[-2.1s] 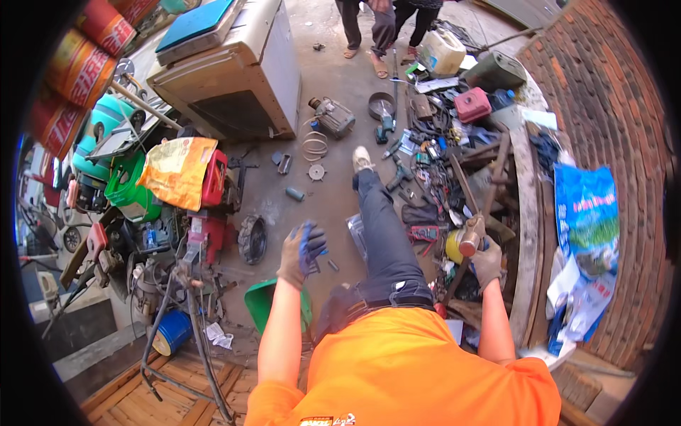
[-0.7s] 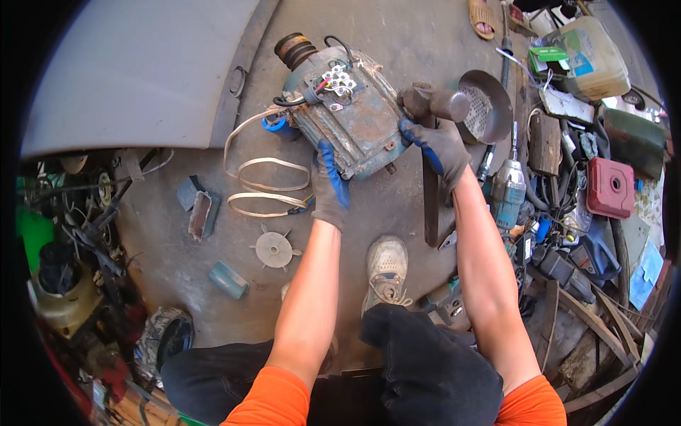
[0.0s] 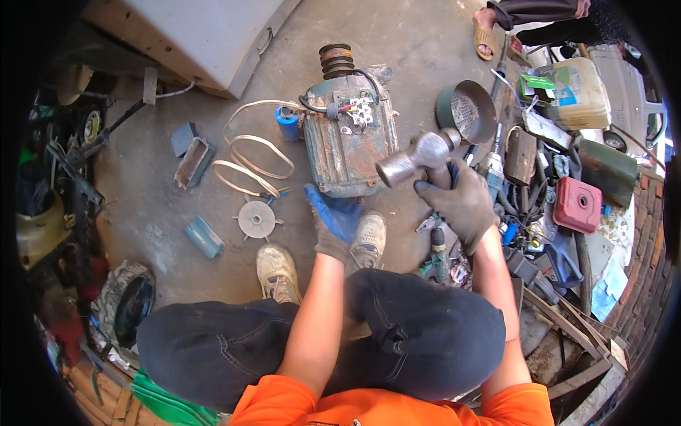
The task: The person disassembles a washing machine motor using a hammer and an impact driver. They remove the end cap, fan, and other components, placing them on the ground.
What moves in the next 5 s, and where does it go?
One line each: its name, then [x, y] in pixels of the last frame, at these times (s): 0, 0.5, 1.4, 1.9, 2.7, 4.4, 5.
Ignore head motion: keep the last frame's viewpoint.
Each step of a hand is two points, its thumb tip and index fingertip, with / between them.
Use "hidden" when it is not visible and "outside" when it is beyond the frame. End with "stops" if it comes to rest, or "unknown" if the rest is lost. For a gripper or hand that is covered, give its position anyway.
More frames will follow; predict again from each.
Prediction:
ball-peen hammer: [428, 158] [417, 129] [415, 157] [414, 163] [451, 152] [430, 159] [433, 164]
rusty teal electric motor: [349, 130] [343, 139] [358, 145] [360, 149] [375, 159] [369, 160] [369, 159]
teal motor end cap: [353, 187] [353, 193] [364, 200] [365, 204] [381, 209] [374, 211] [375, 212]
left hand: [306, 184]/[335, 172] [322, 183]/[358, 167] [333, 188]/[363, 172] [334, 191]/[364, 175] [319, 188]/[347, 170] [352, 190]/[373, 185] [333, 198]/[357, 181]
right hand: [423, 185]/[443, 175] [434, 151]/[434, 133] [433, 171]/[429, 153] [434, 176]/[433, 158] [466, 174]/[465, 153] [445, 176]/[446, 157] [453, 182]/[448, 163]

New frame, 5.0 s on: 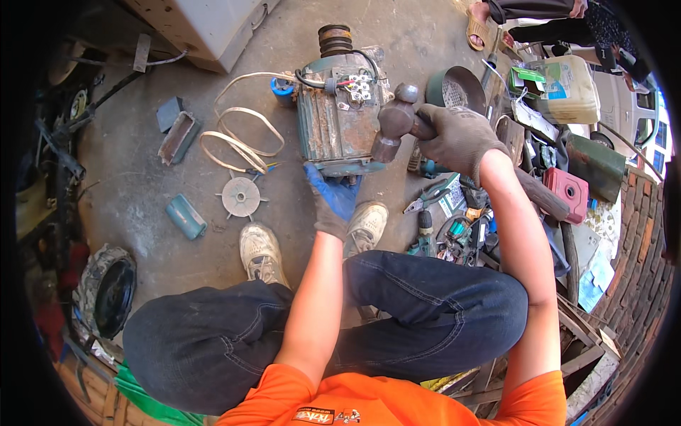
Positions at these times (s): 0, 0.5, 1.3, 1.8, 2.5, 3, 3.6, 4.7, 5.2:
ball-peen hammer: [410, 122] [398, 129] [420, 122] [432, 90] [400, 128] [544, 37] [438, 128] [412, 109] [416, 126]
left hand: [303, 164]/[329, 149] [309, 164]/[328, 149] [304, 169]/[331, 153] [306, 164]/[338, 154] [299, 168]/[331, 154] [339, 159]/[308, 155] [314, 168]/[339, 156] [312, 172]/[337, 158] [315, 175]/[334, 159]
right hand: [432, 141]/[426, 124] [423, 138]/[419, 124] [443, 143]/[437, 127] [447, 120]/[443, 105] [415, 149]/[410, 131] [537, 63]/[540, 62] [450, 146]/[454, 131] [431, 126]/[426, 116] [438, 143]/[434, 129]

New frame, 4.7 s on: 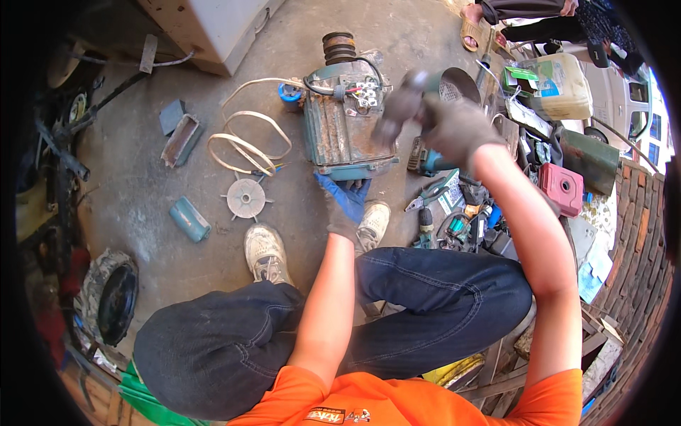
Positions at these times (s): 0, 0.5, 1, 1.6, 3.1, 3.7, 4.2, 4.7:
ball-peen hammer: [413, 109] [416, 125] [420, 93] [396, 137] [398, 138] [417, 132] [430, 82] [416, 108]
left hand: [313, 172]/[337, 159] [318, 175]/[334, 160] [315, 172]/[340, 159] [312, 173]/[338, 159] [338, 175]/[331, 165] [325, 174]/[337, 163] [316, 176]/[339, 163] [318, 176]/[341, 165]
right hand: [431, 125]/[426, 116] [438, 141]/[433, 128] [432, 115]/[432, 103] [421, 143]/[415, 134] [423, 145]/[414, 133] [440, 145]/[432, 132] [444, 114]/[436, 98] [438, 129]/[432, 112]

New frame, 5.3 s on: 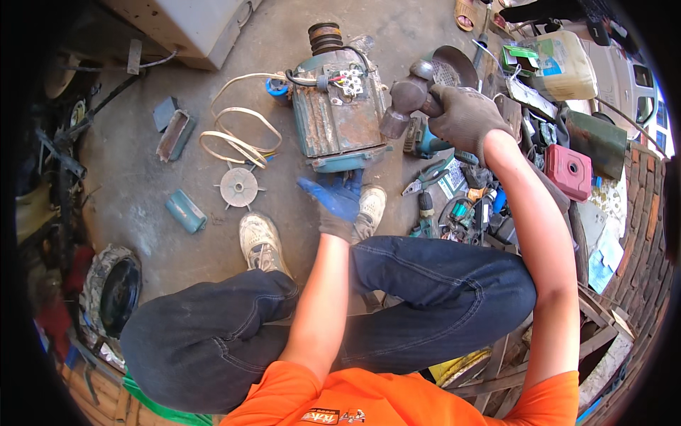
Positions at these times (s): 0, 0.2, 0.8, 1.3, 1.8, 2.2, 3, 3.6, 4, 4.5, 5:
ball-peen hammer: [418, 100] [413, 104] [415, 68] [407, 69] [421, 92] [415, 112] [398, 115] [416, 105] [416, 114] [387, 117] [381, 127]
left hand: [302, 171]/[327, 148] [319, 163]/[332, 147] [311, 167]/[334, 149] [313, 166]/[337, 150] [304, 171]/[327, 152] [316, 163]/[331, 149] [307, 165]/[330, 149] [304, 170]/[326, 153] [309, 171]/[328, 152] [328, 169]/[329, 152] [327, 169]/[330, 152]
right hand: [440, 119]/[434, 100] [438, 121]/[433, 106] [436, 95]/[432, 80] [429, 97]/[423, 84] [442, 118]/[435, 101] [439, 125]/[433, 115] [422, 119]/[418, 109] [435, 127]/[433, 112] [438, 129]/[435, 117] [417, 122]/[411, 106] [408, 131]/[400, 122]

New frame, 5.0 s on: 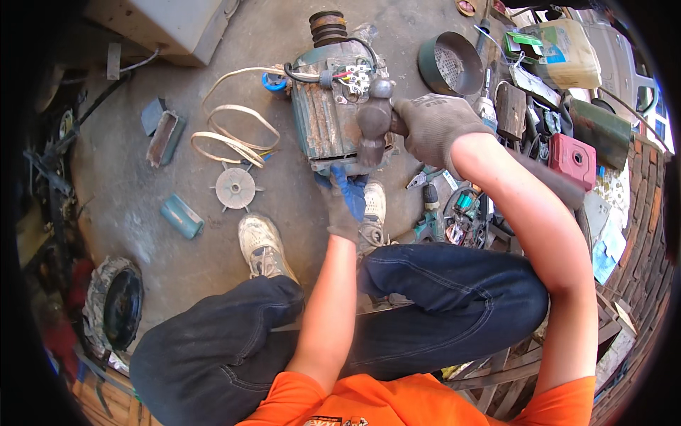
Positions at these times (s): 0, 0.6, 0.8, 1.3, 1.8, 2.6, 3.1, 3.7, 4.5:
ball-peen hammer: [386, 120] [415, 109] [418, 78] [402, 106] [423, 82] [412, 98] [416, 75] [416, 102] [377, 127]
left hand: [328, 166]/[329, 146] [312, 168]/[333, 148] [311, 168]/[333, 148] [309, 168]/[329, 146] [306, 170]/[328, 148] [319, 168]/[330, 149] [303, 168]/[328, 149] [317, 174]/[331, 152] [302, 170]/[325, 153]
right hand: [416, 125]/[406, 115] [439, 125]/[434, 108] [441, 101]/[437, 84] [428, 117]/[420, 104] [451, 100]/[445, 80] [437, 115]/[435, 98] [434, 110]/[428, 93] [439, 117]/[437, 101] [409, 133]/[404, 119]

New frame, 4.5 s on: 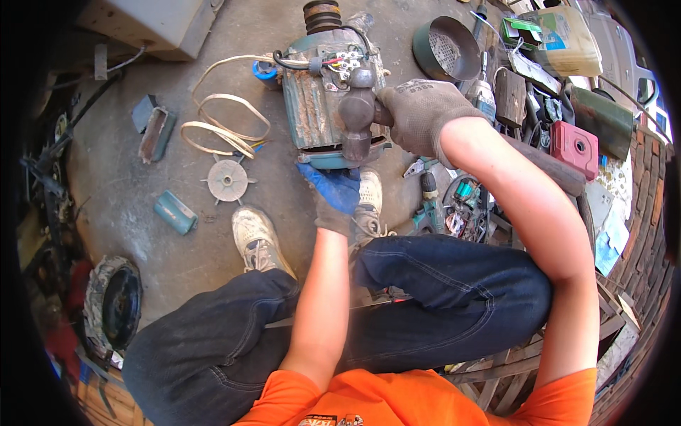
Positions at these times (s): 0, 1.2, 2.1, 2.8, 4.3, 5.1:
ball-peen hammer: [370, 113] [380, 114] [413, 70] [412, 78] [458, 183] [417, 226]
right hand: [404, 118]/[399, 104] [411, 116]/[403, 105] [436, 82]/[436, 68] [435, 100]/[435, 83] [455, 207]/[457, 195] [423, 224]/[432, 221]

